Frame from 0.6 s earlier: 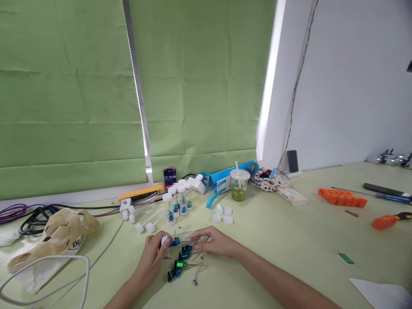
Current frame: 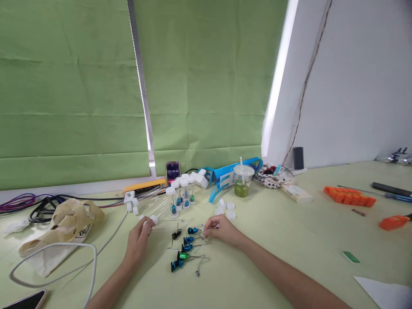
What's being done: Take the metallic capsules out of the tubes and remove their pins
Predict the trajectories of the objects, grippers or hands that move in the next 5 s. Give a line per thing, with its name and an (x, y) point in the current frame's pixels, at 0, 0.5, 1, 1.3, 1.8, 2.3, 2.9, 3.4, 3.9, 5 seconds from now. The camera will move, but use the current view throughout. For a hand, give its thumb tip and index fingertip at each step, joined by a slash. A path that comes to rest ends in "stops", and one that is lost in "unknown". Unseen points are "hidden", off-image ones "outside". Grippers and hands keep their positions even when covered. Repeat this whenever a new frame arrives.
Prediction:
clear plastic tube: (158, 215) (143, 207) (147, 205) (150, 203) hidden hidden hidden hidden hidden hidden
clear plastic tube: (173, 204) (173, 204) (173, 204) (173, 204) (173, 204) (180, 206) (185, 228) (181, 229) stops
white tube cap: (217, 226) (218, 228) (229, 206) (230, 205) hidden hidden hidden hidden hidden hidden
white tube cap: (171, 191) (171, 191) (171, 191) (171, 191) (171, 191) (186, 200) (207, 225) (207, 221) (210, 231) (210, 232)
blue metallic capsule with pin: (173, 209) (173, 209) (173, 209) (173, 209) (173, 209) (177, 210) (178, 231) (172, 233) (173, 231) (176, 232)
left hand: (151, 221)/(153, 229) (136, 215)/(133, 211) unknown
right hand: (204, 233)/(206, 234) (207, 236)/(203, 234) (232, 204)/(227, 203) (233, 210)/(228, 202) (185, 193)/(183, 181) (181, 201)/(184, 197) (200, 215)/(203, 221) (200, 215)/(201, 222) (199, 236)/(189, 225) (199, 238)/(190, 231)

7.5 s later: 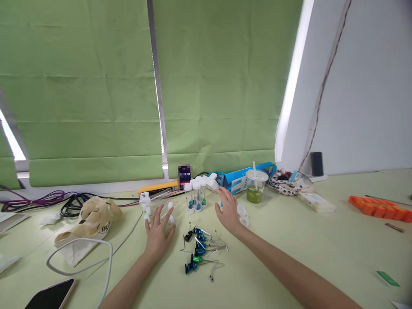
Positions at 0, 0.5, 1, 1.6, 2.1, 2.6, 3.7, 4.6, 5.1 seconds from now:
clear plastic tube: (203, 196) (204, 196) (211, 204) (220, 216) (215, 222) (203, 240) (194, 239) (192, 234) (176, 230)
white tube cap: (202, 183) (204, 184) (221, 203) (236, 218) (233, 223) (223, 234) (219, 239) (217, 245) (220, 238)
green metallic capsule with pin: (203, 202) (204, 202) (207, 204) (210, 215) (206, 222) (190, 241) (180, 240) (189, 232) (197, 234)
left hand: (171, 224)/(173, 209) (168, 222)/(170, 220) (168, 221)/(169, 216) (178, 229)/(185, 220) (178, 230)/(182, 217) (192, 246)/(196, 232) (182, 229)/(182, 242) (180, 227)/(178, 234) (170, 223)/(167, 230)
right hand: (220, 203)/(215, 190) (205, 193)/(202, 183) (218, 203)/(218, 200) (231, 215)/(233, 217) (228, 220)/(229, 220) (219, 231)/(218, 235) (216, 245)/(210, 235) (214, 251)/(203, 239) (215, 243)/(212, 243)

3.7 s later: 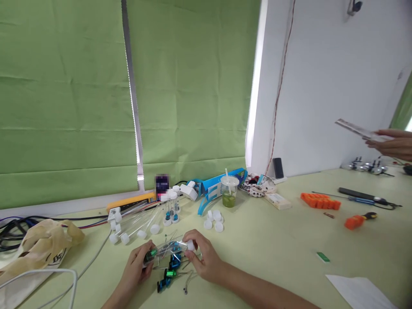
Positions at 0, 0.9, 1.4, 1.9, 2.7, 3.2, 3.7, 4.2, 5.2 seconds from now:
clear plastic tube: (167, 251) (166, 246) (149, 245) (124, 224) hidden hidden hidden hidden hidden
clear plastic tube: (174, 210) (174, 210) (174, 210) (174, 210) (174, 210) (174, 209) (184, 213) (184, 225) (170, 245)
white tube cap: (191, 245) (190, 253) (194, 245) (198, 232) (210, 213) hidden hidden hidden hidden
white tube cap: (173, 195) (173, 195) (173, 195) (173, 195) (173, 195) (173, 195) (196, 208) (202, 224) (196, 240)
green metallic capsule with pin: (152, 255) (164, 244) (173, 246) (172, 241) (172, 241) (172, 241) (172, 241) (172, 241) hidden
blue metallic capsule with pin: (176, 216) (176, 216) (176, 216) (176, 216) (176, 216) (175, 216) (179, 217) (175, 227) (156, 248)
left hand: (154, 242)/(155, 257) (153, 240)/(151, 248) (142, 237)/(138, 246) (117, 233)/(113, 230) (142, 235)/(137, 219) (154, 235)/(143, 215) (158, 225)/(149, 207) (152, 231)/(151, 217) (148, 242)/(152, 257)
right hand: (188, 253)/(183, 243) (187, 260)/(177, 249) (190, 251)/(186, 251) (196, 232)/(194, 229) (210, 215)/(211, 206) (173, 205)/(171, 193) (192, 210)/(192, 205) (199, 218)/(202, 223) (190, 243)/(192, 235)

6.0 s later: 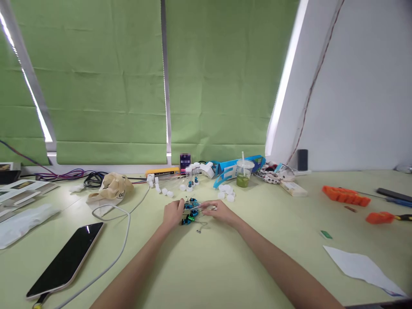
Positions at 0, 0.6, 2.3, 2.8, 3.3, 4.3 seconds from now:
clear plastic tube: (193, 207) (191, 209) (165, 185) (164, 183) (164, 181) hidden
clear plastic tube: (189, 179) (189, 179) (189, 179) (189, 179) (189, 179) (199, 200)
white tube cap: (214, 208) hidden (224, 204) (240, 191) hidden hidden
white tube cap: (188, 169) (188, 169) (188, 169) (188, 169) (188, 169) (214, 200)
blue metallic capsule with pin: (189, 205) (193, 206) (204, 223) stops
blue metallic capsule with pin: (190, 184) (190, 184) (190, 184) (190, 184) (190, 184) (193, 200)
left hand: (182, 199)/(184, 213) (180, 200)/(181, 213) (159, 188)/(156, 188) unknown
right hand: (203, 212)/(200, 208) (206, 212)/(203, 209) (216, 206)/(215, 207) (237, 191)/(236, 189) (207, 170)/(207, 164) (213, 193)/(214, 195)

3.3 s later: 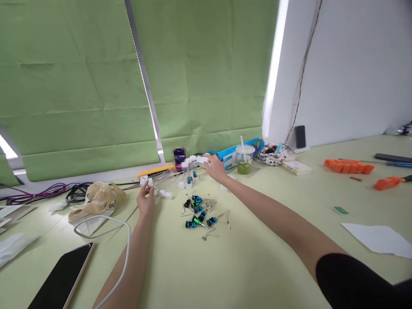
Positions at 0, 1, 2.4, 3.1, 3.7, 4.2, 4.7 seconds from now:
clear plastic tube: (187, 176) (204, 196) (193, 205) (190, 206) (191, 207) (180, 207) (158, 185)
white tube cap: (185, 165) (219, 194) (226, 209) (221, 206) (218, 204) hidden hidden
blue metallic capsule with pin: (189, 180) (198, 197) (186, 205) (185, 207) (189, 206) (198, 203) hidden
left hand: (155, 187)/(149, 183) (182, 199)/(181, 189) (179, 200)/(181, 212) unknown
right hand: (205, 163)/(204, 156) (216, 187)/(217, 189) (213, 207)/(202, 203) (210, 215)/(199, 203) (209, 210)/(203, 205) (209, 207)/(213, 206) (213, 197)/(218, 201)

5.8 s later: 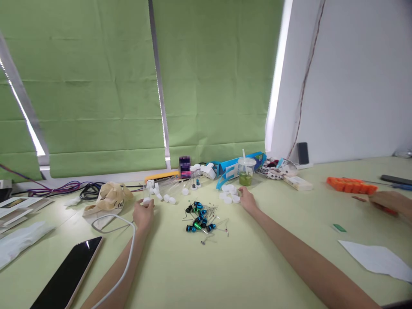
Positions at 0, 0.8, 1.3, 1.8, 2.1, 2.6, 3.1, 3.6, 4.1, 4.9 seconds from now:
clear plastic tube: (197, 177) (195, 177) (200, 178) (206, 209) (207, 211) (203, 209) (197, 208) (196, 212) (196, 209) (187, 209)
white tube cap: (196, 167) (193, 168) (204, 176) (223, 209) (225, 211) (224, 210) (224, 213) (219, 217) (227, 209) (237, 198)
dark metallic capsule with pin: (198, 182) (197, 181) (197, 181) (198, 208) (199, 210) (197, 208) (189, 209) (189, 212) (190, 209) (183, 209)
right hand: (244, 197)/(239, 191) (193, 175)/(191, 165) (201, 179)/(204, 176) (217, 200)/(220, 206) (219, 201)/(221, 208) (220, 199)/(221, 204) (213, 215)/(209, 206) (208, 222)/(202, 214) (214, 216)/(211, 213) (244, 199)/(240, 194)

